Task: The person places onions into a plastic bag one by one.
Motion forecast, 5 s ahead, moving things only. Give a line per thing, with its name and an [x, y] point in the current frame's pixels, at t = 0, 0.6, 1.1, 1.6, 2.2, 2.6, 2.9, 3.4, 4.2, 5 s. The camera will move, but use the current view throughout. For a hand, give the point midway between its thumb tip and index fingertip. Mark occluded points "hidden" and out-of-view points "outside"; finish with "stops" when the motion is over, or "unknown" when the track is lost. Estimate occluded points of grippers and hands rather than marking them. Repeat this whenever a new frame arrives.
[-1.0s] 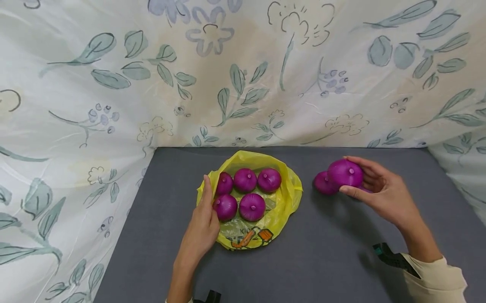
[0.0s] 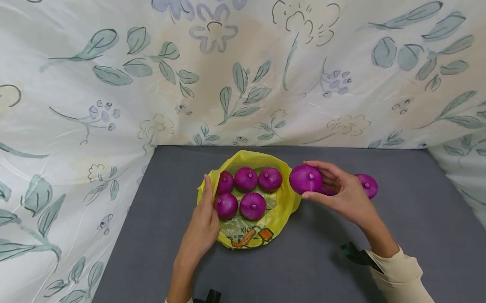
purple onion: [306, 180] [284, 188] [281, 194] [277, 196] stops
right hand: [308, 180] [284, 190] [280, 195] [276, 197] [275, 200] [280, 198] [288, 191] [321, 171] [368, 162] [403, 171]

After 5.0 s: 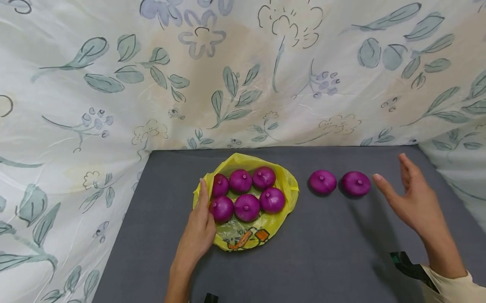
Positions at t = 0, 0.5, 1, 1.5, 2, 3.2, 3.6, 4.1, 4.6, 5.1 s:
purple onion: [355, 183] [355, 183] [355, 183] [355, 183] [353, 183] [353, 181] [353, 179] [350, 175] [338, 178] [312, 181]
right hand: [392, 166] [386, 174] [374, 181] [364, 181] [360, 180] [359, 179] [359, 177] [357, 173] [344, 175] [318, 179]

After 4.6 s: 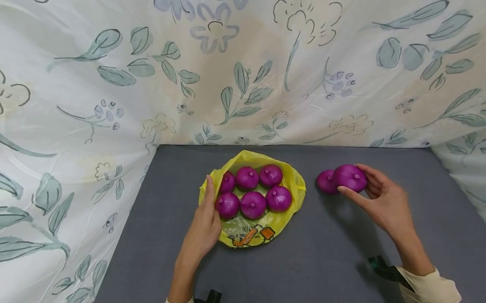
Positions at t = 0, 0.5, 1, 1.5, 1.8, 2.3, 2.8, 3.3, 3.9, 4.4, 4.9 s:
purple onion: [350, 179] [324, 181] [305, 180] [291, 185] [282, 189] [269, 193] [255, 202] [242, 215] [236, 224] [236, 227] [235, 229]
right hand: [353, 176] [327, 179] [305, 180] [291, 183] [282, 188] [269, 193] [254, 203] [240, 218] [233, 227] [234, 230] [234, 231]

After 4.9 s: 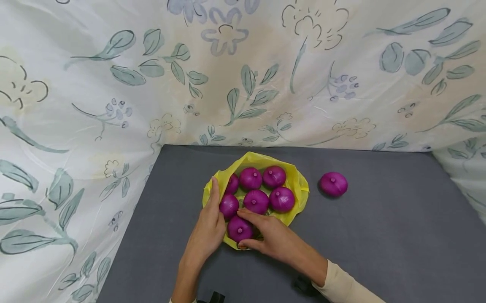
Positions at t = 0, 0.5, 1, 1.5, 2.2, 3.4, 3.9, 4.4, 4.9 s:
right hand: [239, 230] [244, 223] [264, 202] [295, 182] [334, 175] [387, 184] [381, 185] [364, 184] [347, 182]

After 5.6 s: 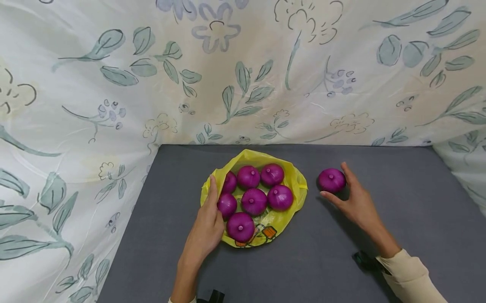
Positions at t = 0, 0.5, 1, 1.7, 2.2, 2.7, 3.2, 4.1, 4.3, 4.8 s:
purple onion: [331, 181] [330, 180] [330, 180] [325, 179] [321, 178] [317, 179] [300, 189] [279, 208] [275, 213] [269, 218]
right hand: [336, 178] [332, 178] [332, 180] [327, 179] [322, 178] [317, 180] [301, 191] [279, 212] [274, 216] [269, 222]

